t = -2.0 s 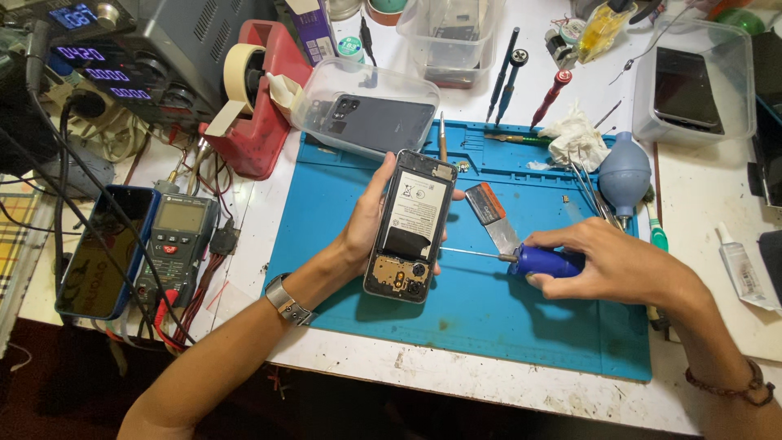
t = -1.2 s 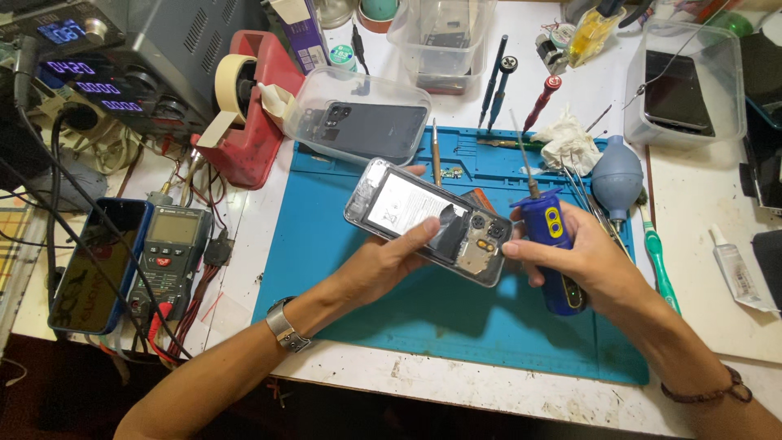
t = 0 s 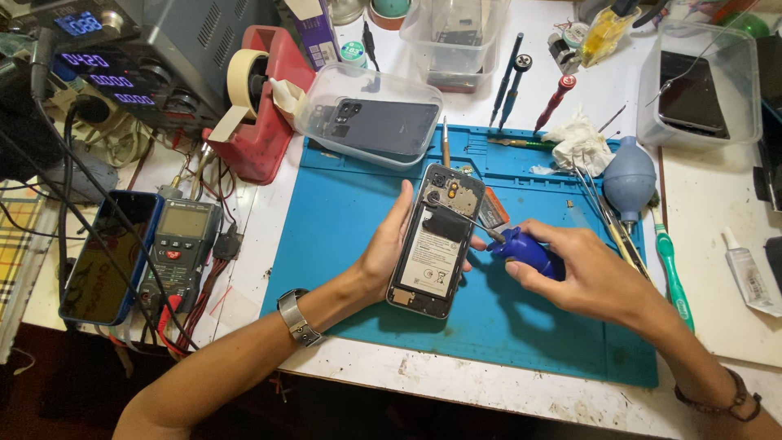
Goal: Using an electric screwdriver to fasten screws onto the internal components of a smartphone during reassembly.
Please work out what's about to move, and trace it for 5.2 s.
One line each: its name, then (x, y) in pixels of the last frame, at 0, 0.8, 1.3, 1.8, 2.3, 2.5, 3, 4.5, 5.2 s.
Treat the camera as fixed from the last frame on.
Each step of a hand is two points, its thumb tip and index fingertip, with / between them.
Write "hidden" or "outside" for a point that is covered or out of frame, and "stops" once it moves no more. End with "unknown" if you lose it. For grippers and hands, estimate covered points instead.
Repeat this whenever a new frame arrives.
blue electric screwdriver: (535, 255) (525, 258) (528, 254) (532, 268) (525, 274) (527, 258) (521, 265) (519, 275) (516, 288)
right hand: (508, 275)/(509, 262) (500, 277)/(508, 273) (502, 272)/(507, 269) (507, 291)/(499, 269) (498, 299)/(492, 273) (500, 281)/(499, 260) (496, 286)/(491, 260) (493, 300)/(486, 277) (487, 304)/(483, 283)

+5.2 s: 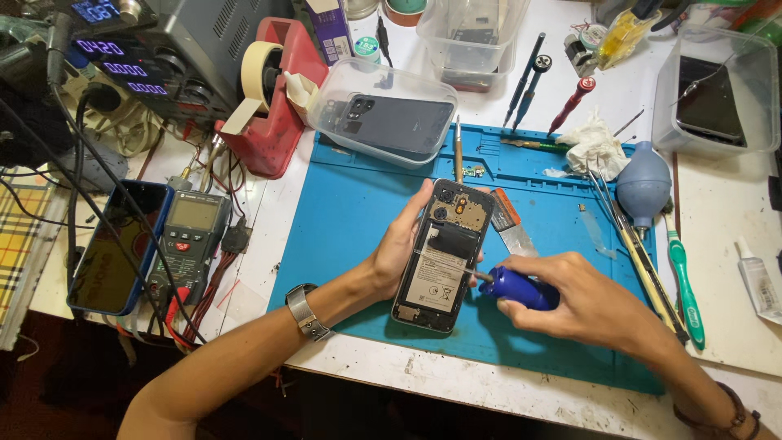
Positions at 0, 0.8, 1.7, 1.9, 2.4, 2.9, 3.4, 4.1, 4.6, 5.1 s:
opened smartphone with exposed battery: (442, 255) (440, 254) (438, 254) (440, 255) (441, 254) (440, 257) (437, 254) (420, 225) (426, 230) (426, 229)
blue electric screwdriver: (527, 291) (522, 299) (526, 278) (528, 280) (530, 279) (524, 292) (518, 306) (491, 306) (495, 305) (505, 309)
left hand: (428, 186)/(492, 205) (429, 184)/(487, 236) (432, 185)/(481, 240) (434, 188)/(484, 246) (435, 185)/(482, 247) (435, 186)/(484, 240) (432, 183)/(482, 241) (376, 173)/(452, 177) (384, 178)/(463, 183) (385, 171)/(467, 186)
right hand: (497, 306)/(493, 285) (493, 326)/(490, 309) (497, 293)/(493, 289) (498, 294)/(492, 292) (499, 294)/(494, 291) (494, 312)/(502, 309) (494, 335)/(487, 313) (463, 318)/(467, 317) (464, 313)/(481, 319) (473, 318)/(481, 324)

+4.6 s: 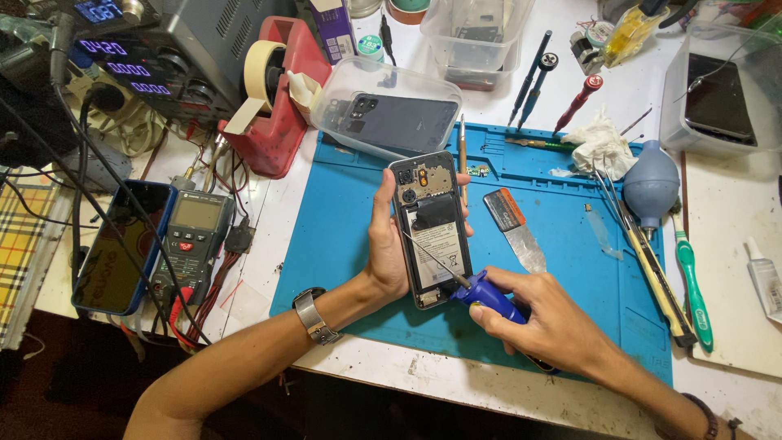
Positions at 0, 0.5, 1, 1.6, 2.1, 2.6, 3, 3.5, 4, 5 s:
opened smartphone with exposed battery: (431, 231) (432, 230) (445, 253) stops
blue electric screwdriver: (501, 307) (510, 311) (521, 310) (526, 289) (514, 300) (520, 299) (521, 304) stops
left hand: (389, 178)/(469, 183) (391, 171)/(473, 187) (436, 185)/(490, 237) (440, 183)/(487, 241) (433, 180)/(484, 231) (436, 181)/(492, 224) (437, 183)/(487, 231) (436, 183)/(486, 232) (436, 181)/(486, 232) (431, 182)/(488, 226)
right hand: (469, 315)/(486, 321) (478, 320)/(486, 326) (487, 323)/(484, 317) (501, 305)/(501, 296) (488, 322)/(484, 307) (493, 320)/(495, 311) (492, 325)/(492, 313) (491, 330)/(495, 320) (492, 333)/(502, 324) (498, 326)/(507, 326)

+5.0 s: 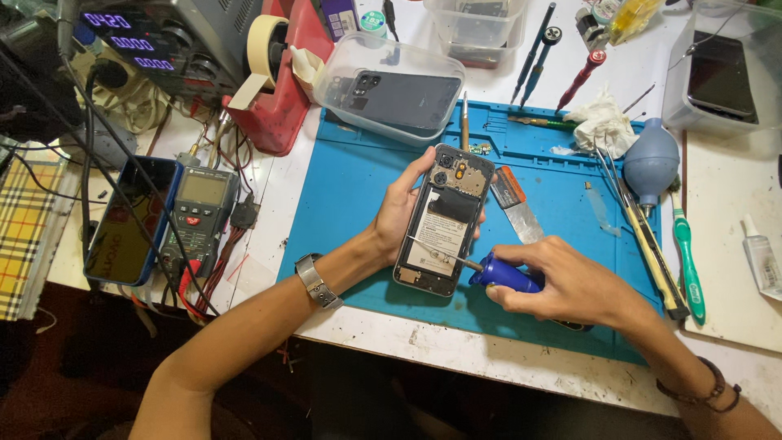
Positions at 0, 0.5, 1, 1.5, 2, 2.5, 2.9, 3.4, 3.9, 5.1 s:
opened smartphone with exposed battery: (444, 221) (443, 223) (442, 224) (442, 228) (491, 262) (491, 262) (491, 262) (491, 262) (491, 262) (407, 153)
blue electric screwdriver: (516, 279) (516, 276) (518, 281) (535, 269) (541, 264) (546, 264) (546, 263) (543, 259) (590, 251) (534, 250)
left hand: (432, 156)/(487, 199) (429, 154)/(486, 197) (431, 153)/(488, 197) (429, 152)/(475, 190) (433, 156)/(473, 176) (461, 184)/(452, 194) (444, 175)/(439, 194) (445, 159)/(443, 184) (470, 196)/(430, 230) (363, 120)/(441, 143)
right hand: (496, 297)/(504, 297) (496, 296)/(503, 296) (488, 279)/(494, 278) (510, 259)/(494, 246) (517, 248)/(487, 245) (518, 254)/(490, 254) (520, 253)/(493, 258) (521, 252)/(494, 255) (583, 240)/(531, 238) (512, 268)/(502, 228)

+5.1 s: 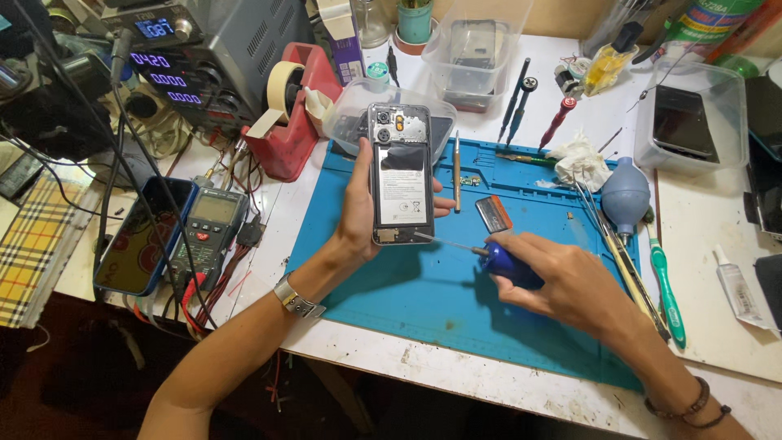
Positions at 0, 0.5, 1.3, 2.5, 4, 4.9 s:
opened smartphone with exposed battery: (402, 175) (406, 178) (410, 183) (411, 183) (417, 188) (417, 192)
blue electric screwdriver: (517, 268) (507, 279) (507, 279) (508, 276) (509, 284) (512, 285)
left hand: (365, 146)/(433, 169) (371, 152)/(435, 168) (377, 154)/(442, 175) (375, 156)/(443, 174) (385, 161)/(449, 184) (385, 161)/(449, 186)
right hand: (497, 284)/(488, 247) (489, 300)/(480, 265) (488, 300)/(481, 265) (485, 297)/(479, 263) (491, 306)/(478, 273) (493, 310)/(482, 276)

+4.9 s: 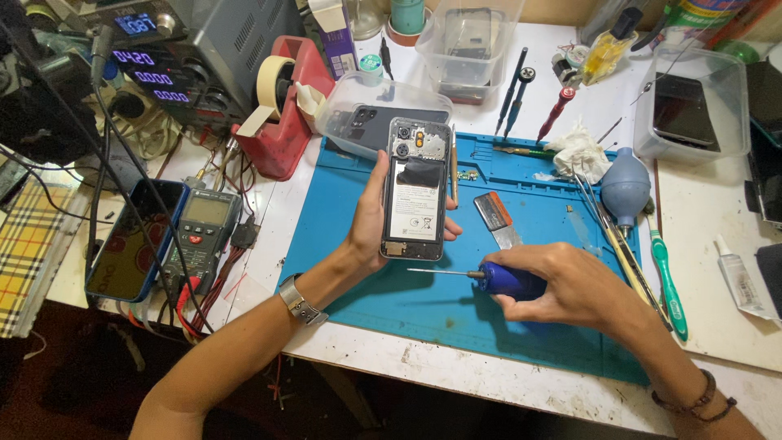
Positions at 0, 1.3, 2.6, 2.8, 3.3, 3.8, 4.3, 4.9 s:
opened smartphone with exposed battery: (415, 189) (418, 191) (421, 194) (424, 195) (426, 196) (432, 201) stops
blue electric screwdriver: (514, 282) (516, 277) (503, 279) stops
left hand: (382, 158)/(448, 183) (390, 161)/(456, 192) (391, 164)/(459, 204) (393, 164)/(459, 206) (395, 165)/(462, 202) (403, 169)/(468, 201) stops
right hand: (496, 308)/(484, 274) (497, 305)/(486, 266) (487, 306)/(475, 263) (487, 306)/(476, 264) (482, 298)/(479, 249) (483, 302)/(467, 247) (483, 296)/(474, 264) (482, 295)/(477, 262)

